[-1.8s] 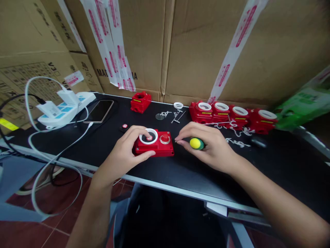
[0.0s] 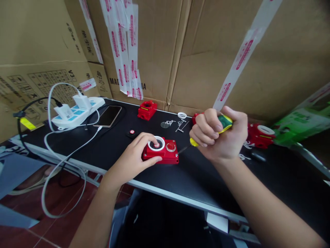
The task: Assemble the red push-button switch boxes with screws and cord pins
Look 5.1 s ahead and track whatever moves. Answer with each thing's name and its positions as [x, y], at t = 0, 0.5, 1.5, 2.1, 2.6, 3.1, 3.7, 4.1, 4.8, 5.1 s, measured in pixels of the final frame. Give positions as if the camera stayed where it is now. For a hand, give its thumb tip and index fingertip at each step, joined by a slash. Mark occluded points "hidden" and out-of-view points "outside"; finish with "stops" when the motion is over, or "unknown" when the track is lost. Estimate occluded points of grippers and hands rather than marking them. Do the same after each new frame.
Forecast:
green and yellow screwdriver: [210, 131] [206, 132] [197, 127] [198, 127] [197, 128] [196, 124] [195, 123] [192, 128] [197, 126] [198, 126]
left hand: [159, 155]/[156, 146] [159, 156]/[157, 146] [159, 156]/[157, 146] [159, 155]/[157, 145] [159, 155]/[157, 146] [158, 155]/[157, 145] [158, 155]/[157, 145] [158, 155]/[157, 145] [158, 156]/[154, 138] [159, 157]/[153, 137]
right hand: [243, 94]/[224, 133] [232, 93]/[216, 135] [212, 104]/[194, 121] [210, 107]/[189, 113] [208, 110]/[196, 118] [204, 112]/[193, 117] [206, 106]/[186, 120] [193, 116]/[192, 120] [211, 107]/[189, 119] [206, 114]/[197, 120]

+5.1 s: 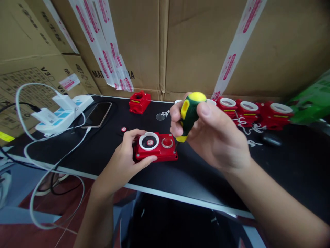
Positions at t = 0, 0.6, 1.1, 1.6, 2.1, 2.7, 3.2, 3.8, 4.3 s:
green and yellow screwdriver: [188, 117] [182, 121] [186, 120] [187, 117] [191, 122] [195, 119] [193, 124] [198, 123] [192, 125]
left hand: [153, 156]/[144, 134] [153, 154]/[152, 139] stops
right hand: [197, 98]/[187, 109] [199, 90]/[177, 112] [192, 101]/[183, 105] [208, 83]/[176, 107] [191, 107]/[187, 104] [238, 69]/[181, 110] [204, 110]/[192, 116] [243, 77]/[184, 120] [217, 102]/[188, 118]

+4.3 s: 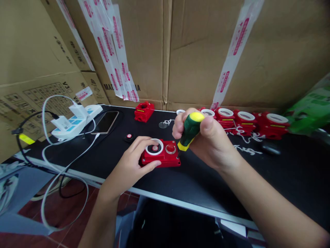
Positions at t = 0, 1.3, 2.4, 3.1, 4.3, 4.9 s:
right hand: [206, 114]/[187, 126] [207, 107]/[180, 124] [206, 105]/[182, 122] [202, 112]/[175, 126] [199, 116]/[174, 122] [202, 118]/[177, 115]

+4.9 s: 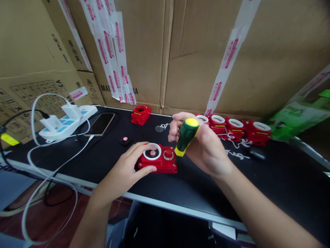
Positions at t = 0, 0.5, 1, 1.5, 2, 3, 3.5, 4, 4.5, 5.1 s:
green and yellow screwdriver: [186, 136] [188, 137] [184, 142] [187, 145] [191, 144] [184, 134] [183, 134] [186, 131] [184, 134] [213, 123]
left hand: [154, 165]/[155, 150] [154, 165]/[156, 149] [153, 165]/[155, 149] [152, 166]/[158, 149] [151, 166]/[157, 148] [153, 161]/[158, 146] [154, 162]/[156, 147] [156, 165]/[149, 143] [157, 168]/[149, 147] [154, 163]/[155, 151]
right hand: [201, 124]/[176, 120] [202, 117]/[174, 131] [198, 131]/[173, 133] [208, 132]/[168, 149] [191, 110]/[192, 163] [195, 124]/[175, 127] [184, 128]/[175, 127] [179, 124]/[178, 130] [179, 132]/[172, 132] [211, 106]/[202, 115]

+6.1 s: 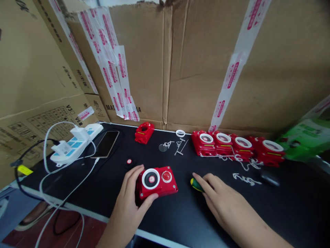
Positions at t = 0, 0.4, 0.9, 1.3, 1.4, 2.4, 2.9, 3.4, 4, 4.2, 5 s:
red switch box with white ring and round button: [158, 183] [155, 180] [156, 180] [147, 177] [145, 175] [145, 179] [144, 179] [148, 179] stops
green and yellow screwdriver: [198, 185] [220, 206] [224, 213] [218, 201] [212, 192] [208, 185] stops
white cord: [246, 180] [246, 180] [246, 180] [246, 180] [246, 180] [246, 180] [254, 179] [247, 166] [187, 192] [184, 190] [173, 179]
left hand: [149, 189]/[144, 169] [146, 194]/[145, 166] [145, 195]/[145, 167] [134, 189]/[135, 164] [133, 188]/[133, 163] [135, 191]/[133, 165] [136, 191]/[132, 165] [133, 200]/[130, 190] [170, 200]/[176, 201] [161, 199]/[166, 200] [136, 197]/[135, 192]
right hand: [208, 191]/[194, 177] [236, 213]/[211, 190] [229, 218]/[214, 198] [234, 209]/[215, 192] [230, 202]/[210, 185] [257, 181]/[253, 174] [265, 179]/[265, 179] [249, 159]/[247, 169] [193, 185]/[201, 197] [197, 177]/[207, 191] [209, 164]/[203, 161]

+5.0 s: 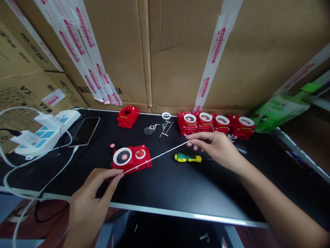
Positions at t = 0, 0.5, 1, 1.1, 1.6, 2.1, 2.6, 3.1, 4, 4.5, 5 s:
white cord: [156, 157] [156, 156] [165, 151] [168, 150] [168, 152] [160, 176] [156, 176] [158, 175] [155, 179] [157, 177] [157, 177]
small metal pin: hidden hidden hidden hidden hidden hidden hidden hidden hidden [170, 138] [160, 171]
left hand: [119, 177]/[119, 173] [116, 177]/[117, 174] [119, 176]/[119, 168] [121, 176]/[120, 167] [130, 178]/[130, 175] [133, 177]/[138, 171] [162, 172]/[165, 175] [157, 177]/[161, 180] [153, 172]/[157, 172] stops
right hand: [190, 140]/[186, 139] [194, 139]/[191, 137] [202, 133]/[201, 132] [202, 133]/[201, 131] [198, 136]/[198, 137] [181, 155]/[181, 158] [174, 161]/[173, 160] [169, 119]/[168, 121] [165, 123]/[164, 124] [169, 135]/[171, 138] [161, 174]/[161, 172]

